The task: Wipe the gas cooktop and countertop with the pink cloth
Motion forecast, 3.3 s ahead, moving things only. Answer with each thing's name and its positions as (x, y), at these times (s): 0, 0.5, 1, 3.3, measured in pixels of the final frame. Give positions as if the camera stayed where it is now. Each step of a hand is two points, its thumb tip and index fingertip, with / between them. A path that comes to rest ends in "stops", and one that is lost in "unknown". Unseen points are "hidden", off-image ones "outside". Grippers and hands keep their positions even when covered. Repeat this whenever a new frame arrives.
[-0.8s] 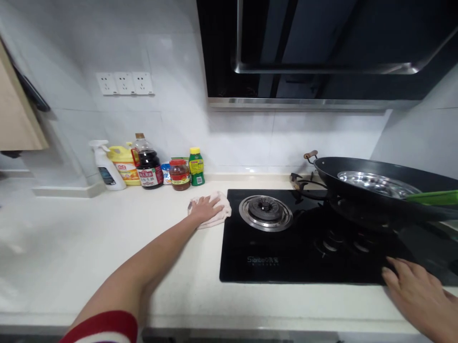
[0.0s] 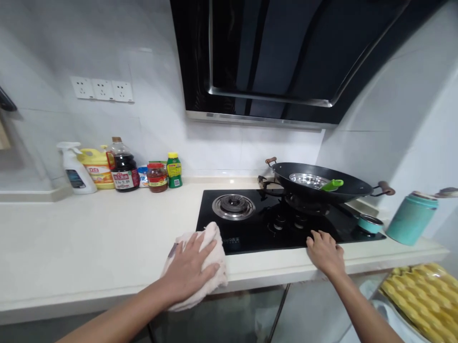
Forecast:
pink cloth: (198, 264) (262, 228) (260, 246) (333, 234)
left hand: (216, 265)/(216, 242) (278, 231)/(273, 217) (281, 259)/(275, 234) (180, 254)/(181, 246)
right hand: (311, 238)/(312, 231) (310, 236)/(311, 231) (312, 235)/(311, 231) (326, 232)/(333, 225)

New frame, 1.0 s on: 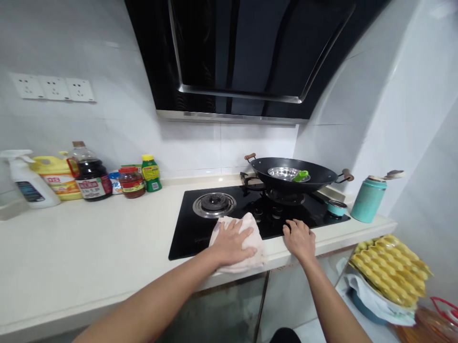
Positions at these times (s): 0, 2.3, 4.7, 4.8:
pink cloth: (238, 242) (307, 223) (197, 195) (191, 198)
left hand: (258, 252)/(253, 229) (157, 260)/(158, 253) (181, 240)/(184, 229) (180, 235)/(184, 225)
right hand: (287, 226)/(287, 222) (301, 221)/(307, 214) (195, 197)/(198, 192) (189, 199)/(191, 194)

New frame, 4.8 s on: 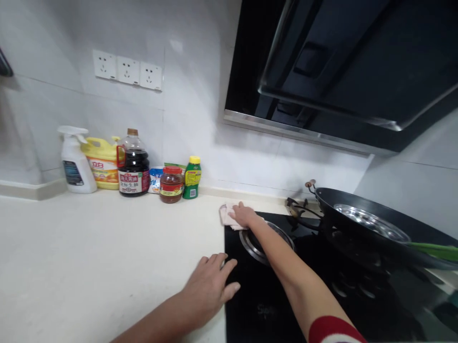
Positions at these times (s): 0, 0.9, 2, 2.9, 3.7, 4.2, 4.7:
pink cloth: (234, 215) (296, 275) hidden (309, 279) outside outside outside
left hand: (237, 283)/(239, 264) (228, 256)/(230, 249) (230, 260)/(231, 240) (235, 261)/(236, 252) outside outside outside
right hand: (231, 217)/(234, 210) (297, 265)/(296, 263) unknown

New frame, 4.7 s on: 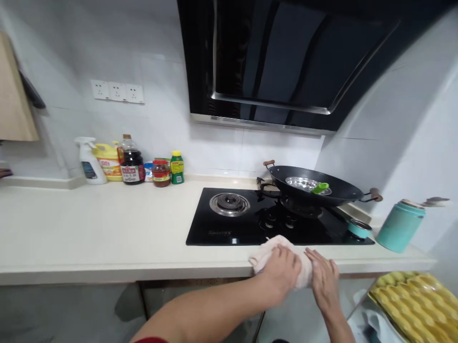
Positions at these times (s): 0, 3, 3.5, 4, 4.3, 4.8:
pink cloth: (283, 262) (63, 280) (127, 276) (225, 271) (218, 274) (191, 270)
left hand: (298, 278)/(297, 256) (60, 293)/(73, 262) (125, 293)/(130, 260) (225, 287)/(229, 255) (210, 288)/(217, 262) (145, 242)/(150, 242)

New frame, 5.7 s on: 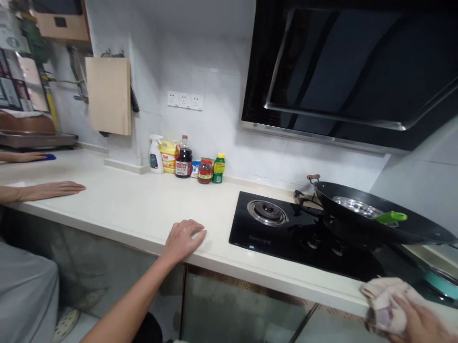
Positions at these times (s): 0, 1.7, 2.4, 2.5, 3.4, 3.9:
pink cloth: (390, 305) (359, 295) (220, 259) (216, 260) (211, 259) (143, 242)
left hand: (203, 232)/(203, 232) (204, 233)/(204, 233) (247, 309)/(240, 259) (245, 306)/(244, 261) (219, 284)/(227, 252) (155, 249)/(154, 226)
right hand: (377, 317)/(380, 286) (355, 312)/(357, 291) (226, 273)/(218, 252) (240, 272)/(229, 253) (289, 260)/(291, 249) (288, 259)/(291, 248)

